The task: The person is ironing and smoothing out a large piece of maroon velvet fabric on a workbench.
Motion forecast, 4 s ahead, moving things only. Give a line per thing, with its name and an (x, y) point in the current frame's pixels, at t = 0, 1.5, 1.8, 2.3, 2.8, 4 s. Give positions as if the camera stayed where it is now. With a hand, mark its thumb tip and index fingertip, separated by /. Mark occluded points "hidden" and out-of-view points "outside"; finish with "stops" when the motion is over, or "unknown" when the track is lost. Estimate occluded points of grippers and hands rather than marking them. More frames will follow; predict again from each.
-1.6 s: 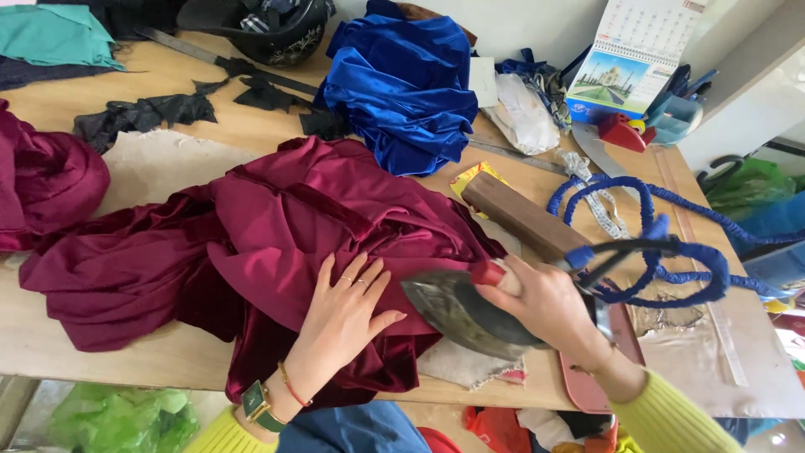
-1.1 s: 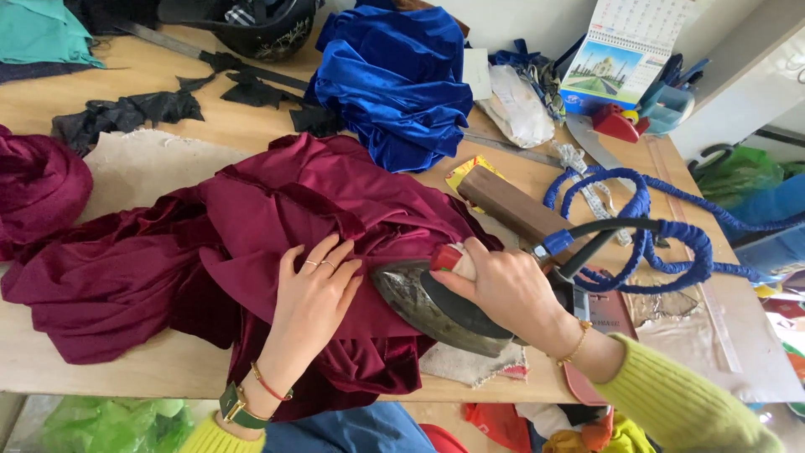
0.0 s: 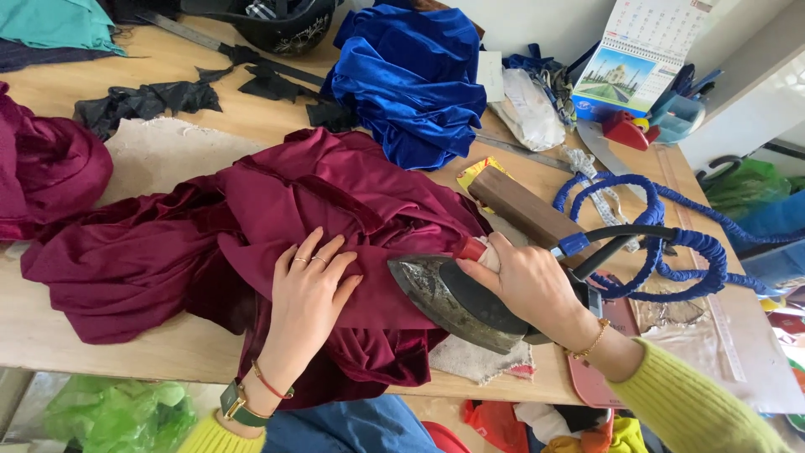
left hand: (360, 276)/(351, 257) (359, 322)/(365, 309) (355, 397)/(366, 387) (362, 411)/(368, 405) (366, 420)/(372, 415) (367, 420)/(374, 416)

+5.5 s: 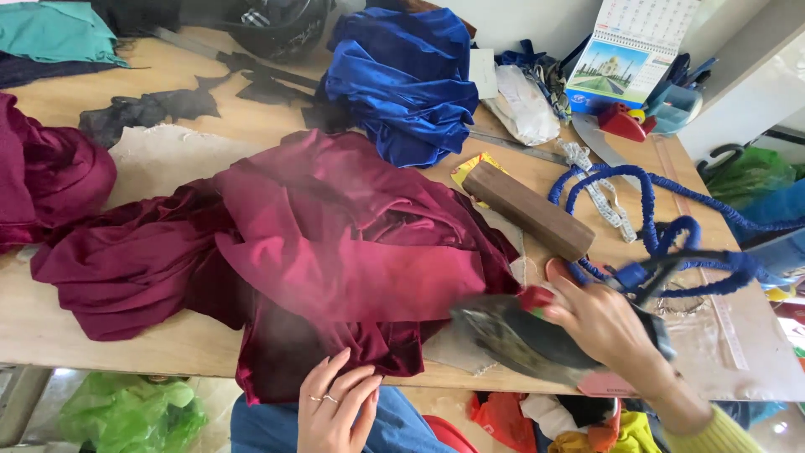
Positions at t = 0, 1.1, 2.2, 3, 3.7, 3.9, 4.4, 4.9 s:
steam iron with red handle: (547, 335) (642, 350) (662, 354) stops
wooden pressing block: (528, 210) (528, 210) (528, 214) (451, 270) (450, 273) (453, 266) (534, 219) (538, 226)
small maroon pressing cloth: (350, 279) (324, 199) (93, 185) stops
left hand: (374, 389)/(379, 377) (278, 170)/(291, 197) (246, 365)/(237, 342) (249, 383)/(248, 365) (324, 366)/(327, 348) (334, 374)/(338, 355) (390, 362)/(382, 321) (414, 305)/(390, 260)
right hand: (545, 311)/(557, 303) (643, 310)/(650, 303) (483, 207)/(495, 171) (415, 289)/(407, 242) (419, 292)/(415, 247) (426, 283)/(417, 232) (497, 208)/(504, 174) (448, 213)/(444, 200)

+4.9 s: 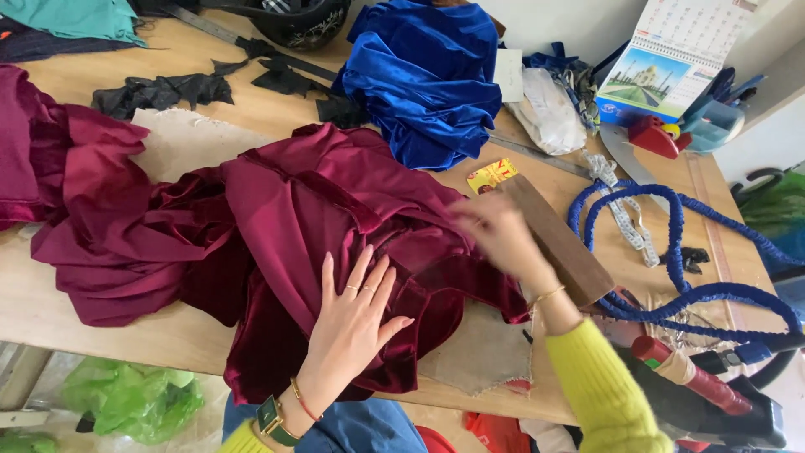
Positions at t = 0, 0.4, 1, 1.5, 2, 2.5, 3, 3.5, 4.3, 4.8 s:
maroon velvet garment: (321, 252) (320, 255) (324, 255) (325, 258) (334, 260) (343, 265) (336, 260) (342, 266) (336, 267) (331, 273)
left hand: (413, 319)/(392, 269) (412, 318)/(391, 273) (401, 356)/(394, 306) (365, 369)/(372, 368) (359, 274)/(365, 270) (288, 171)/(293, 163) (281, 189)/(279, 180) (401, 227)/(393, 201) (359, 223)/(380, 223) (384, 227)/(379, 232)
right hand: (459, 223)/(456, 208) (386, 236)/(386, 237) (475, 299)/(469, 291) (469, 340)/(461, 335) (485, 316)/(479, 284) (482, 211)/(461, 200) (438, 191)/(423, 184) (434, 181)/(414, 187) (455, 213)/(439, 198) (412, 262)/(389, 252)

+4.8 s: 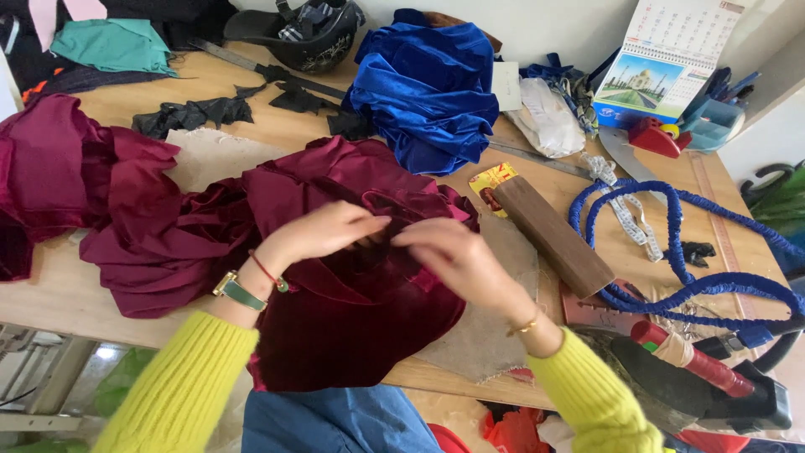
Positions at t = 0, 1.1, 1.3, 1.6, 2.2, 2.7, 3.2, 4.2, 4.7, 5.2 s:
maroon velvet garment: (346, 267) (339, 262) (350, 252) (359, 246) (344, 248) (341, 247) (338, 247) (335, 243) (333, 246) (342, 251)
left hand: (391, 219)/(388, 227) (338, 231)/(344, 234) (348, 124)/(340, 134) (416, 149)/(412, 139) (403, 298)/(404, 285) (422, 335)/(412, 300) (376, 237)/(362, 230) (337, 314)/(353, 298) (321, 255)/(333, 239) (333, 200)/(345, 187)
right hand: (416, 248)/(395, 239) (430, 240)/(423, 232) (442, 151)/(430, 152) (495, 154)/(482, 135) (472, 272)/(468, 251) (464, 271)/(456, 252) (427, 221)/(438, 217) (398, 333)/(400, 301) (423, 299)/(413, 286) (447, 271)/(437, 261)

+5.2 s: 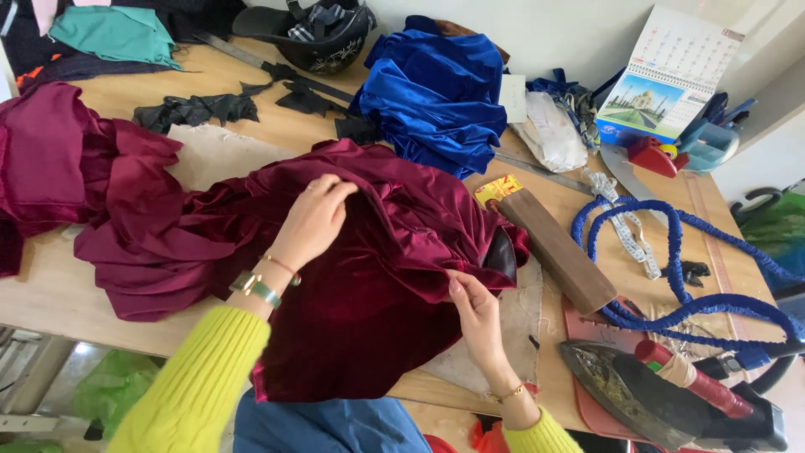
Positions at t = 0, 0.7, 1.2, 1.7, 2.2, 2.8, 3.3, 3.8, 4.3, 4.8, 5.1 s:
maroon velvet garment: (350, 257) (346, 259) (348, 261) (343, 257) (332, 257) (332, 262) (329, 260) (329, 260) (330, 258) stops
left hand: (342, 204)/(355, 192) (327, 178)/(305, 166) (316, 172)/(317, 180) (275, 153)/(262, 162) (287, 273)/(304, 255) (292, 218)/(295, 214) (209, 287)/(240, 276) (277, 317)/(272, 306) (428, 342)/(425, 283) (442, 308)/(419, 295) (452, 319)/(456, 279)
right hand: (457, 282)/(446, 271) (455, 286)/(444, 274) (450, 289)/(440, 279) (446, 293)/(436, 284) (405, 335)/(411, 312) (440, 286)/(440, 278) (418, 330)/(414, 318) (464, 302)/(459, 284) (464, 265)/(472, 275) (470, 253)/(465, 252) (449, 241)/(451, 236)

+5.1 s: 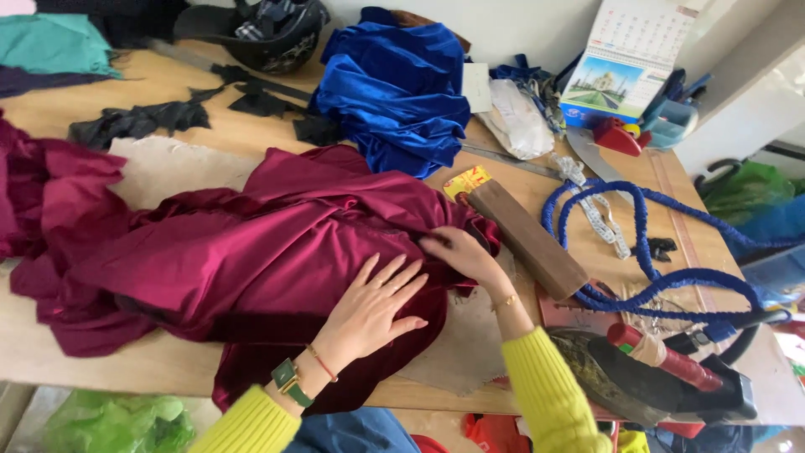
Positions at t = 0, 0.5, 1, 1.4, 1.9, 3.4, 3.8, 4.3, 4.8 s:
left hand: (426, 320)/(428, 278) (427, 323)/(428, 277) (397, 305)/(377, 248) (301, 336)/(274, 290) (266, 352)/(242, 309) (377, 397)/(359, 363) (350, 407)/(329, 377) (299, 384)/(269, 342) (292, 362)/(275, 328)
right hand: (418, 240)/(422, 234) (428, 252)/(432, 233) (425, 318)/(399, 269) (410, 354)/(382, 300) (391, 379)/(382, 315) (434, 307)/(430, 265) (393, 328)/(381, 275) (357, 377)/(340, 324) (363, 371)/(351, 317)

